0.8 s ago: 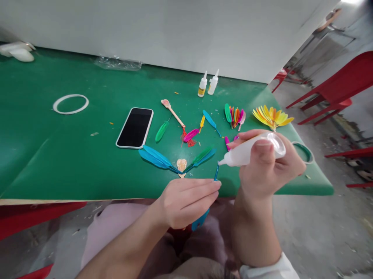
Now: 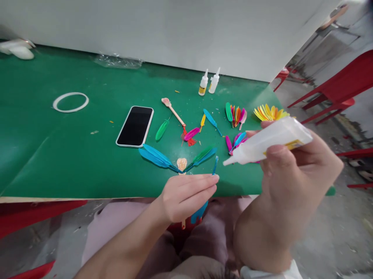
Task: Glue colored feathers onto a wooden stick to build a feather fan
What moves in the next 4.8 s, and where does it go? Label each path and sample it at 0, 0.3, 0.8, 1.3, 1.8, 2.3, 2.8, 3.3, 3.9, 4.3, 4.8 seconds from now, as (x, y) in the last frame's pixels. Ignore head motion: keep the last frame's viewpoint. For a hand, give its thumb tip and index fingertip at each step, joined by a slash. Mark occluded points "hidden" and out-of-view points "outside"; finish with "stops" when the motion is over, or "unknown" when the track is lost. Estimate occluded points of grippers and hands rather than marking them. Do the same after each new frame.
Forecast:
white glue bottle with yellow label: (269, 142) (243, 138) (244, 140) (257, 136) (259, 140) (242, 144) (242, 143) (244, 142) (248, 140) (247, 140) (253, 139)
right hand: (265, 141)/(271, 127) (232, 140)/(242, 128) (248, 137)/(241, 116) (261, 130)/(254, 119) (260, 136)/(256, 129) (248, 131)/(243, 131) (250, 130)/(242, 130) (255, 133)/(248, 130) (259, 129)/(247, 128) (258, 128)/(245, 128) (279, 122)/(253, 126)

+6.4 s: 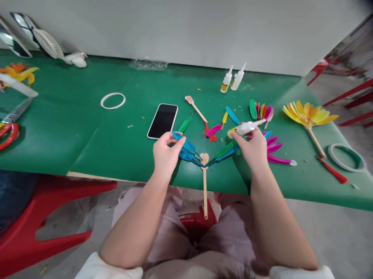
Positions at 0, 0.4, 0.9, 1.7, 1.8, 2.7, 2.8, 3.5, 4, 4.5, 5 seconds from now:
white glue bottle with yellow label: (245, 129) (235, 129) (233, 131) stops
long blue feather: (185, 145) (188, 147) (188, 147) (191, 149) (191, 149) (190, 146) stops
left hand: (185, 138)/(182, 135) (187, 140)/(185, 136) (187, 140)/(184, 136) (189, 142)/(187, 138) (189, 142)/(188, 139) (192, 144)/(184, 124) (193, 143)/(181, 121) (191, 138)/(193, 120) (192, 139)/(191, 121) (189, 139)/(191, 128) (193, 143)/(193, 138)
right hand: (233, 133)/(241, 125) (227, 137)/(232, 131) (224, 139)/(232, 128) (200, 186)/(201, 175) (201, 184)/(200, 174) (201, 178)/(205, 162) (201, 178)/(205, 162) (201, 178)/(205, 161) (201, 177)/(206, 159) (201, 176)/(205, 162) (204, 173)/(202, 163)

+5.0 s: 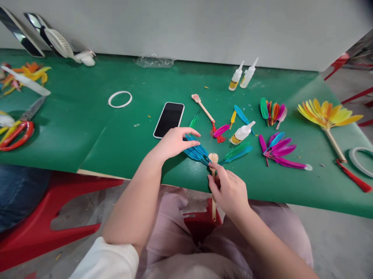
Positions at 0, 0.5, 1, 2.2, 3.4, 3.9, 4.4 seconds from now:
long blue feather: (198, 147) (198, 149) (197, 149) (193, 146) (194, 147) (213, 141) (227, 142)
left hand: (200, 144)/(200, 138) (198, 144)/(199, 143) (198, 145)/(199, 142) (188, 138)/(192, 125) (192, 138)/(194, 126) (216, 135)/(219, 121) (229, 144)/(230, 135)
right hand: (211, 176)/(209, 165) (214, 176)/(213, 160) (213, 175)/(212, 164) (213, 174)/(212, 162) (213, 175)/(212, 161) (216, 176)/(214, 157) (214, 177)/(212, 179)

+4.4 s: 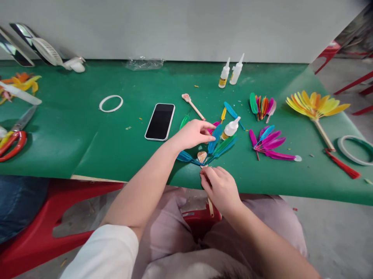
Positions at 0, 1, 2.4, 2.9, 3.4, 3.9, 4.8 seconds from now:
long blue feather: (214, 139) (211, 141) (206, 141) (206, 143) (206, 143) (207, 140) (209, 138)
left hand: (216, 140)/(217, 132) (213, 137)/(212, 136) (209, 143)/(212, 126) stops
right hand: (204, 174)/(203, 176) (203, 176)/(201, 176) (200, 179)/(198, 174) (203, 170)/(205, 160) (201, 172)/(203, 162) (201, 173)/(203, 164) (198, 176)/(198, 163)

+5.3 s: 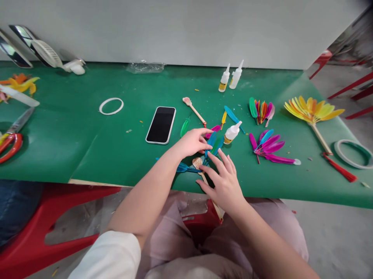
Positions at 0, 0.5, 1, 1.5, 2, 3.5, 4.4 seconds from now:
right hand: (200, 180)/(200, 167) (201, 179)/(200, 167) (201, 179)/(205, 169) (202, 179)/(204, 171) (202, 179)/(203, 170) (201, 181)/(200, 177) (201, 179)/(199, 175)

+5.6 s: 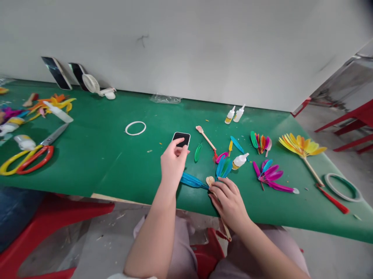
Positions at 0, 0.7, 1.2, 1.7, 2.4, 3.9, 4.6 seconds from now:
bunch of magenta feathers: (273, 176) (273, 176) (266, 171) (267, 179) (263, 171) (258, 178) (280, 185)
small light blue feather: (267, 166) (267, 166) (267, 166) (253, 177) (246, 164) (234, 173) (226, 175)
left hand: (185, 146)/(184, 139) (202, 161)/(197, 162) (206, 155)/(206, 153) (260, 190)/(253, 190) (260, 186)/(255, 185) (236, 171)/(233, 175) (228, 175)/(223, 178)
right hand: (213, 195)/(209, 190) (300, 174)/(294, 176) (267, 183)/(265, 182) (271, 188)/(266, 185) (276, 185)/(278, 174) (244, 181)/(243, 192) (260, 181)/(253, 184)

